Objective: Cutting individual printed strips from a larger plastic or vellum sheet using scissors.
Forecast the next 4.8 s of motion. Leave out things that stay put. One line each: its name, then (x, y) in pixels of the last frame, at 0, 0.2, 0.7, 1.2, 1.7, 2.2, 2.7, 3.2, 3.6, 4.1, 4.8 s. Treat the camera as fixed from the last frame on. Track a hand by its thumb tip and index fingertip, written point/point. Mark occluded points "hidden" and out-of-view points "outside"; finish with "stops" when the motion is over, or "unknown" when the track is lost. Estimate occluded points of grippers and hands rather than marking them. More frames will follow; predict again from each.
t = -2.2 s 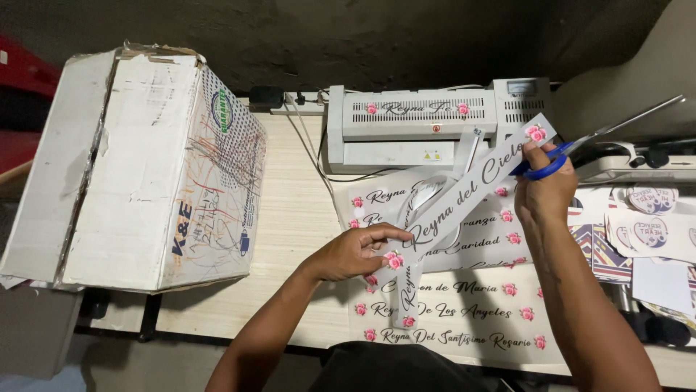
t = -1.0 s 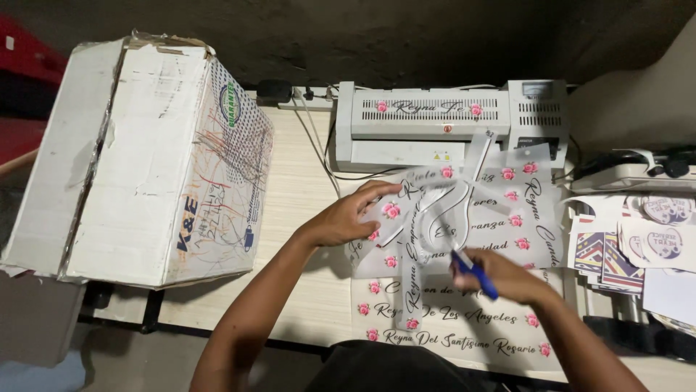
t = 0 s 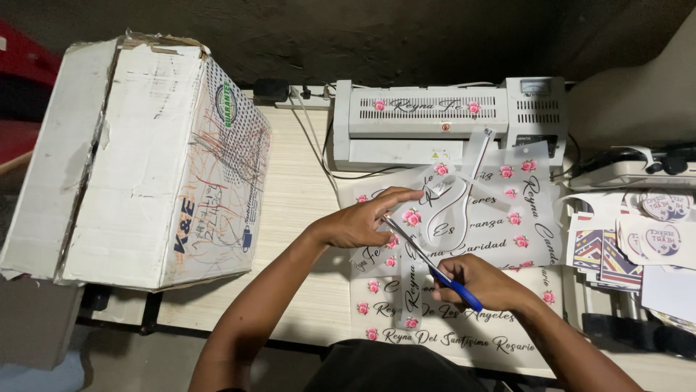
blue-handled scissors: (427, 260) (428, 260) (469, 210) (556, 145) (538, 92) (527, 97) (534, 106) (435, 216) (501, 166) (527, 165) (528, 134)
"Reyna del Cielo" strip: (426, 184) (428, 184) (441, 205) (448, 176) (433, 112) (432, 100) (436, 106) (428, 113) stops
"Reyna Fe" strip: (368, 257) (369, 257) (380, 264) (356, 228) (335, 148) (339, 139) (342, 139) (402, 214) (420, 218) (429, 203) (426, 149)
left hand: (386, 244)/(423, 194) (387, 245)/(424, 194) (400, 255)/(427, 207) (353, 228)/(386, 203) (354, 130)/(371, 117) (362, 107)/(373, 96) (354, 122)/(366, 102) (404, 218)/(421, 200) (391, 224)/(395, 194) (377, 237)/(387, 208) (362, 161)/(363, 146)
right hand: (433, 297)/(455, 291) (432, 295)/(453, 293) (471, 234)/(448, 238) (510, 154)/(521, 151) (496, 103)/(511, 100) (489, 104)/(502, 106) (500, 115)/(510, 120) (404, 245)/(417, 228) (454, 194)/(466, 187) (476, 181)/(490, 177) (490, 148)/(504, 144)

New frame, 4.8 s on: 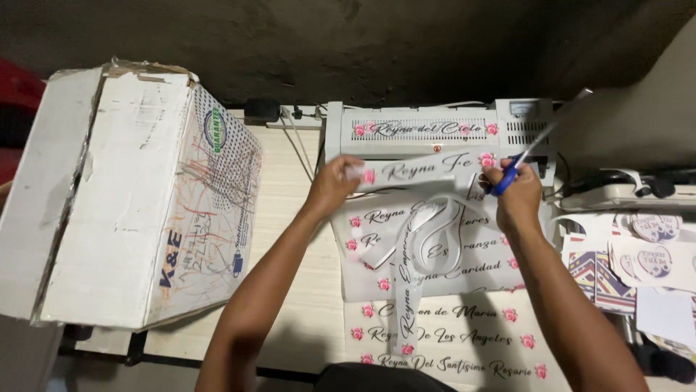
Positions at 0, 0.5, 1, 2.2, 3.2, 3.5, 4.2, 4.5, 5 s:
blue-handled scissors: (526, 152) (506, 122) (511, 133) (511, 269) (477, 244) (473, 250) (447, 277) (441, 281) (439, 269)
"Reyna Fe" strip: (426, 170) (424, 139) stops
"Rosa Mystica" strip: hidden hidden hidden hidden (379, 356) (374, 332) (367, 318) (376, 305) (409, 266)
"Reyna Emperatriz" strip: (408, 281) (408, 281) (408, 281) (410, 312) (403, 343) (396, 328) (388, 320) stops
long blank vellum offcut: (435, 232) (435, 232) (435, 232) (436, 256) (363, 256) (309, 243) (334, 278) stops
thin dark-edged vellum offcut: (471, 185) (471, 185) (471, 185) (453, 259) (372, 233) (297, 202) (296, 269) stops
left hand: (362, 181)/(363, 166) (366, 136)/(362, 126) (361, 147)/(356, 133) (428, 290)/(429, 284) (319, 156)/(308, 136) (260, 163)/(252, 153) (365, 273)/(352, 270) (385, 273)/(373, 271) (424, 277)/(415, 273)
right hand: (489, 167)/(502, 162) (480, 143)/(494, 144) (484, 156)/(500, 162) (481, 287)/(485, 283) (452, 265)/(462, 261) (450, 271)/(459, 270) (428, 300)/(438, 299) (425, 306)/(432, 301) (420, 295)/(435, 283)

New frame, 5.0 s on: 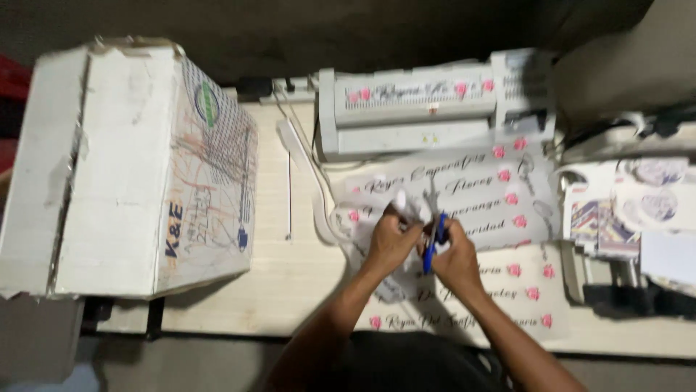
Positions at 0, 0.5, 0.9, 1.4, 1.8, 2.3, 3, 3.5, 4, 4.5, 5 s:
blue-handled scissors: (436, 216) (482, 195) (471, 159) (477, 198) (525, 175) (530, 149) (483, 164) (503, 176) (451, 239) (441, 238) (466, 205)
"Rosa Mystica" strip: (407, 216) (441, 222) (439, 225) (376, 188) (364, 190) (368, 198) (375, 199) (370, 221) (369, 223) stops
"Reyna Emperatriz" strip: (389, 272) (372, 239) (382, 233) (450, 250) (535, 237) (544, 204) (513, 209) (463, 180) (445, 182) (441, 199) (435, 190)
left hand: (421, 224)/(413, 222) (430, 247)/(426, 231) (458, 261)/(473, 256) (390, 179)/(413, 160) (336, 177)/(348, 159) (289, 193)/(305, 181) (448, 221)/(454, 193) (403, 198)/(419, 179) (399, 197)/(414, 175) (399, 213)/(425, 186) (410, 210)/(416, 170)
right hand: (418, 242)/(433, 229) (449, 221)/(457, 215) (448, 202)/(452, 185) (468, 256)/(464, 229) (518, 216)/(519, 199) (541, 189)/(541, 175) (499, 198)/(500, 182) (482, 202)/(497, 194) (457, 278)/(463, 267) (445, 275)/(458, 267) (436, 252)/(442, 233)

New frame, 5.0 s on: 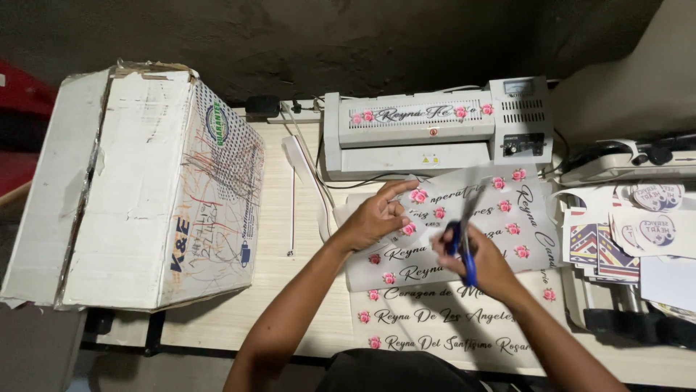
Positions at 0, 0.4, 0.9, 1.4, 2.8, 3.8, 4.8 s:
blue-handled scissors: (465, 220) (496, 174) (555, 90) (544, 104) (584, 174) (593, 182) (568, 169)
"Rosa Mystica" strip: (375, 240) (412, 227) (429, 156) (433, 122) stops
"Reyna Emperatriz" strip: (435, 205) (394, 217) (373, 224) (375, 185) (418, 205) (382, 205) (391, 214)
short blank vellum offcut: hidden hidden hidden hidden (540, 167) (522, 179) (498, 181)
left hand: (411, 224)/(417, 186) (408, 246)/(411, 225) (354, 197)/(358, 200) (356, 180)/(359, 184) (335, 229)/(332, 213) (295, 214)/(297, 205) (451, 217)/(456, 201)
right hand: (437, 265)/(443, 247) (456, 205)/(467, 195) (519, 110)/(533, 101) (509, 113)/(525, 108) (537, 169)/(553, 172) (542, 178)/(562, 179) (519, 181)/(534, 176)

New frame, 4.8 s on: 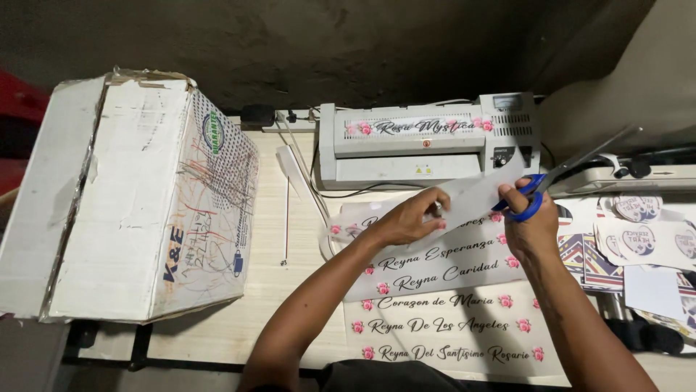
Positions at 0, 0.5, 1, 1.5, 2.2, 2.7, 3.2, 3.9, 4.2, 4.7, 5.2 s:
blue-handled scissors: (551, 177) (447, 259) (440, 250) (470, 221) (416, 244) (486, 168) (547, 123) (528, 120) (529, 143) (524, 197) (528, 212)
"Reyna Emperatriz" strip: (381, 221) (361, 239) (365, 248) (368, 247) (345, 231) (406, 217) (422, 153) (418, 127) stops
short blank vellum offcut: (486, 189) (418, 188) (433, 198) (436, 209) (331, 330) stops
left hand: (439, 224)/(444, 209) (397, 212)/(418, 184) (407, 226)/(430, 196) (408, 243)/(427, 204) (363, 192)/(364, 167) (402, 240)/(404, 213) (329, 180)/(332, 179) (397, 179)/(405, 169) (420, 213)/(429, 200) (398, 256)/(405, 242) (428, 250)/(435, 233)
right hand: (505, 189)/(519, 184) (451, 293)/(461, 285) (437, 281)/(449, 281) (451, 251)/(448, 245) (391, 272)/(401, 261) (455, 186)/(466, 181) (518, 124)/(534, 119) (504, 133)/(515, 147) (499, 152)/(518, 161) (490, 209)/(504, 208) (497, 224)/(509, 223)

